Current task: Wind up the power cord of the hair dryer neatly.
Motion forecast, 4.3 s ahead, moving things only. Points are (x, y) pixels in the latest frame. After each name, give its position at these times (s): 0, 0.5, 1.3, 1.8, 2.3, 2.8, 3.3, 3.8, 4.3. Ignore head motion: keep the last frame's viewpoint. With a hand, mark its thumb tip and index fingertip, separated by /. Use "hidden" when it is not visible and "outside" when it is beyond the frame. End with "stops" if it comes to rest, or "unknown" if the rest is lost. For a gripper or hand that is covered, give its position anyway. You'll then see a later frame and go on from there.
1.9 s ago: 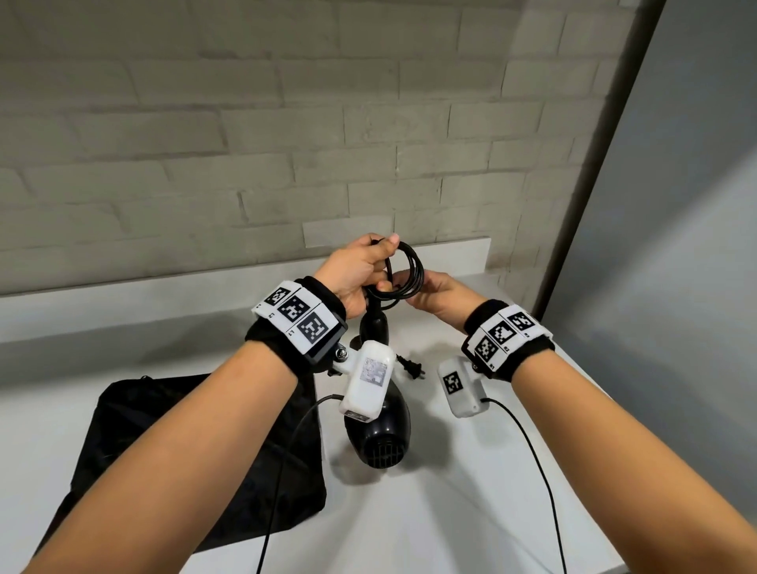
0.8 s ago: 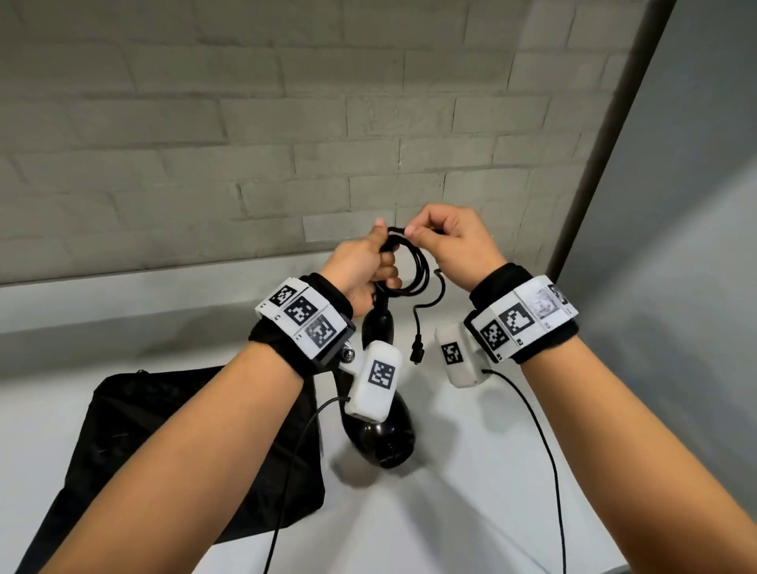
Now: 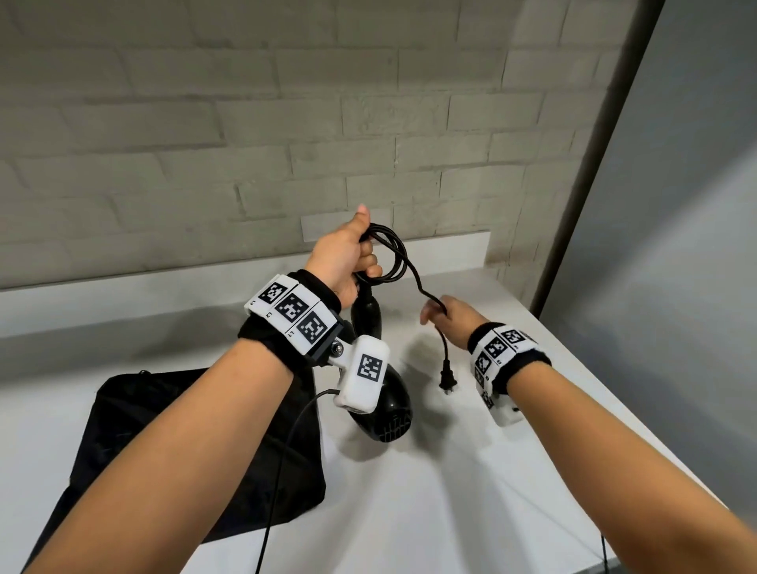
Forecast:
black hair dryer with power cord: (384, 405) (384, 405) (380, 411) (390, 406) (375, 414) (381, 422) (371, 431) (372, 438) (391, 416)
left hand: (367, 206)/(363, 230) (352, 194)/(354, 221) (375, 216)/(381, 239) (382, 214)/(387, 237) (354, 203)/(364, 231) (381, 212)/(372, 237) (389, 219)/(381, 243) (407, 239)/(413, 260) (377, 221)/(375, 243)
right hand: (424, 312)/(422, 327) (445, 310)/(443, 317) (390, 255)/(394, 246) (401, 258)/(408, 246) (416, 289)/(409, 303) (407, 329)/(405, 307) (388, 266)/(383, 275) (406, 242)/(401, 245) (384, 245)/(373, 239)

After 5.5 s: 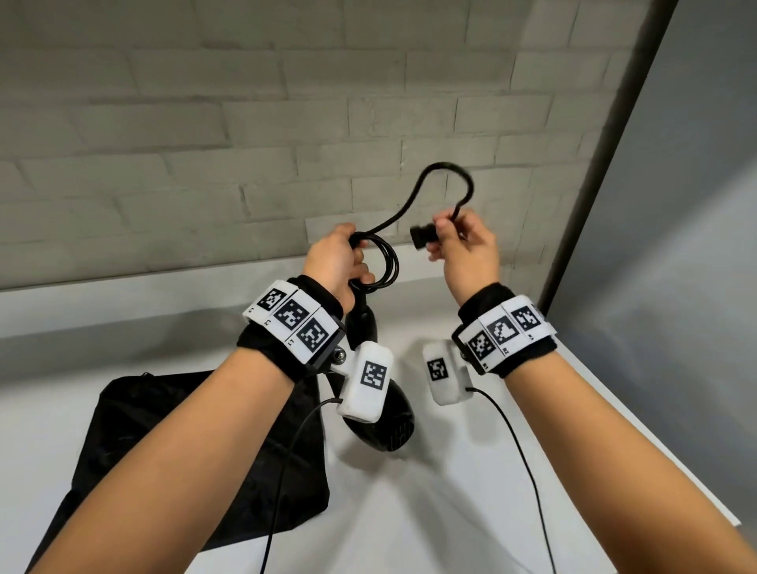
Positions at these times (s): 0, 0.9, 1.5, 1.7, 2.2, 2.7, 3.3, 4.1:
black hair dryer with power cord: (388, 417) (392, 419) (389, 429) (375, 436) (387, 429) (379, 423) (391, 456) (388, 417)
left hand: (351, 226)/(364, 240) (378, 215)/(387, 235) (368, 220)/(391, 250) (371, 212)/(385, 251) (390, 230)/(388, 241) (382, 243)/(376, 247) (414, 249)/(409, 277) (360, 222)/(359, 244)
right hand: (441, 219)/(438, 223) (393, 258)/(397, 253) (414, 284)/(409, 302) (419, 304)/(422, 332) (423, 314)/(426, 329) (401, 295)/(394, 298) (417, 224)/(410, 231) (410, 272)/(417, 272)

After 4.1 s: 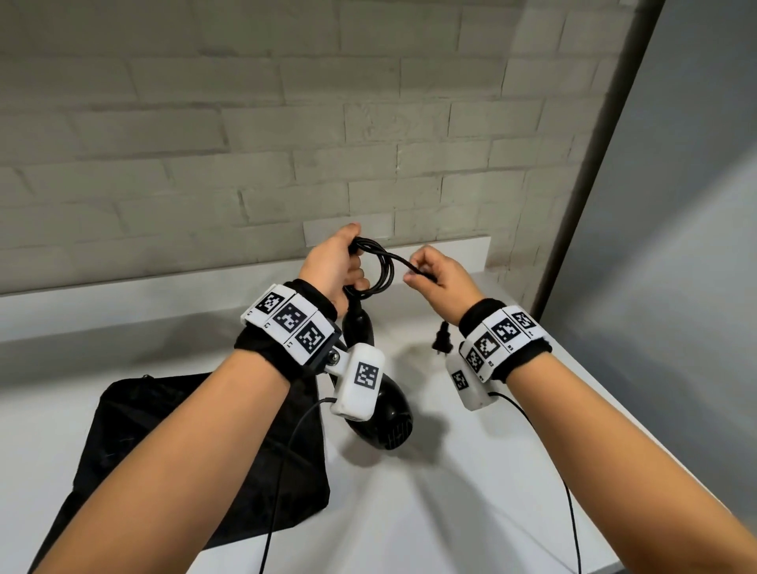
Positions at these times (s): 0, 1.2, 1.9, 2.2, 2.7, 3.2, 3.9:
black hair dryer with power cord: (386, 413) (390, 410) (401, 425) (398, 440) (395, 436) (402, 436) (402, 429)
left hand: (357, 223)/(356, 244) (361, 223)/(362, 245) (393, 222)/(404, 245) (400, 227)/(409, 253) (420, 241)/(394, 248) (421, 239)/(402, 245) (401, 233)/(398, 255)
right hand: (406, 272)/(413, 272) (399, 258)/(403, 256) (396, 267)/(395, 237) (394, 280)/(389, 247) (423, 308)/(431, 338) (402, 312)/(405, 322) (407, 252)/(409, 270)

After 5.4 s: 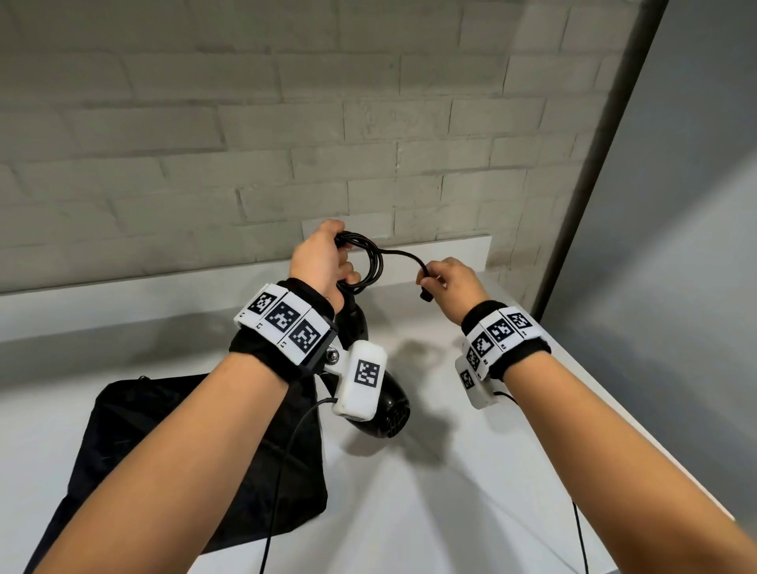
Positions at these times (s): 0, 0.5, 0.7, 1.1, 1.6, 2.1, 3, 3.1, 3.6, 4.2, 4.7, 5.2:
black hair dryer with power cord: (384, 406) (379, 412) (383, 414) (384, 423) (403, 435) (377, 433) (382, 422) (374, 429) (380, 457) (380, 404) (372, 409) (382, 407)
left hand: (340, 226)/(344, 237) (342, 230)/(354, 242) (353, 227)/(358, 239) (364, 226)/(375, 252) (390, 230)/(396, 249) (379, 223)/(373, 248) (390, 247)/(378, 251) (389, 239)/(377, 255) (420, 248)/(422, 283) (369, 210)/(360, 231) (341, 227)/(341, 238) (350, 226)/(355, 235)
right hand: (425, 276)/(417, 282) (406, 235)/(405, 236) (386, 247)/(393, 242) (374, 260)/(386, 261) (392, 275)/(384, 248) (404, 304)/(406, 322) (416, 293)/(416, 297) (417, 284)/(420, 296) (416, 228)/(410, 245) (393, 251)/(374, 225) (414, 246)/(409, 244) (402, 219)/(397, 220)

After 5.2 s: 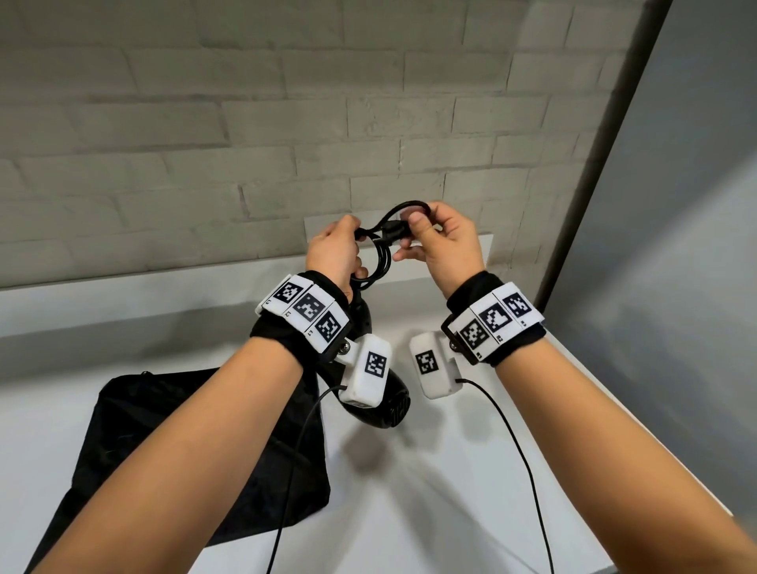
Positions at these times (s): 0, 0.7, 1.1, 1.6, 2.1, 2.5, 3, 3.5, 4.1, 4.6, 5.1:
black hair dryer with power cord: (386, 402) (378, 402) (387, 397) (404, 425) (394, 416) (391, 430) (388, 444) (400, 420) (377, 415) (407, 405) (392, 424)
left hand: (354, 222)/(360, 231) (365, 225)/(372, 233) (368, 218)/(375, 231) (401, 233)/(411, 241) (392, 222)/(382, 239) (392, 244)/(382, 249) (415, 250)/(415, 257) (381, 219)/(395, 247) (356, 223)/(361, 241) (379, 213)/(389, 232) (402, 214)/(411, 235)
right hand: (407, 216)/(403, 217) (391, 263)/(385, 266) (397, 268)/(391, 272) (398, 263)/(417, 228) (395, 301)/(393, 308) (398, 299)/(394, 313) (409, 248)/(403, 260) (401, 227)/(397, 240) (411, 253)/(402, 247) (404, 241)/(413, 236) (392, 261)/(418, 260)

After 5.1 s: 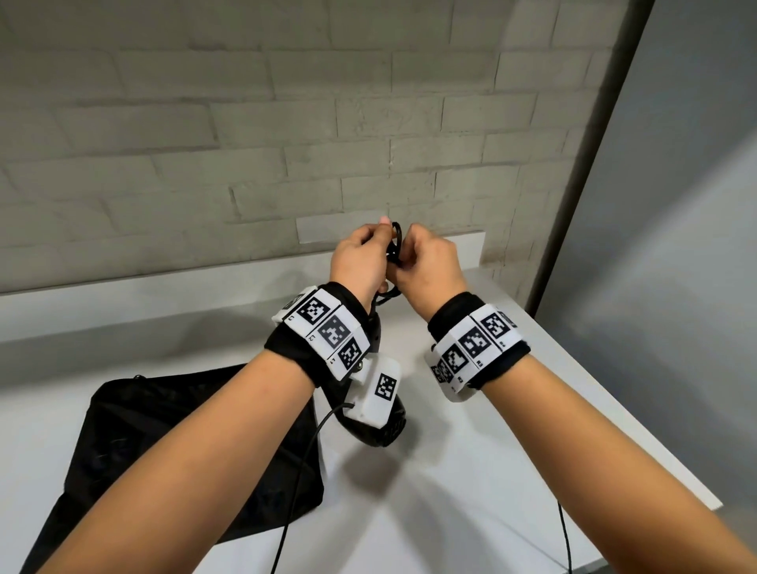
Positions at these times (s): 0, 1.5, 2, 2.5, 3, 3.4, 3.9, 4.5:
black hair dryer with power cord: (382, 421) (406, 426) (371, 410) (370, 392) (389, 395) (382, 404) (385, 413) (392, 406)
left hand: (389, 212)/(399, 233) (407, 235)/(406, 234) (369, 222)/(366, 242) (360, 218)/(367, 223) (364, 216)/(375, 223) (365, 216)/(378, 228) (402, 248)/(390, 240) (400, 256)/(391, 231)
right hand: (381, 259)/(406, 257) (411, 224)/(400, 221) (393, 236)/(382, 231) (380, 260)/(371, 245) (379, 249)/(380, 229) (377, 259)/(380, 245) (380, 275)/(383, 263) (395, 264)/(384, 253)

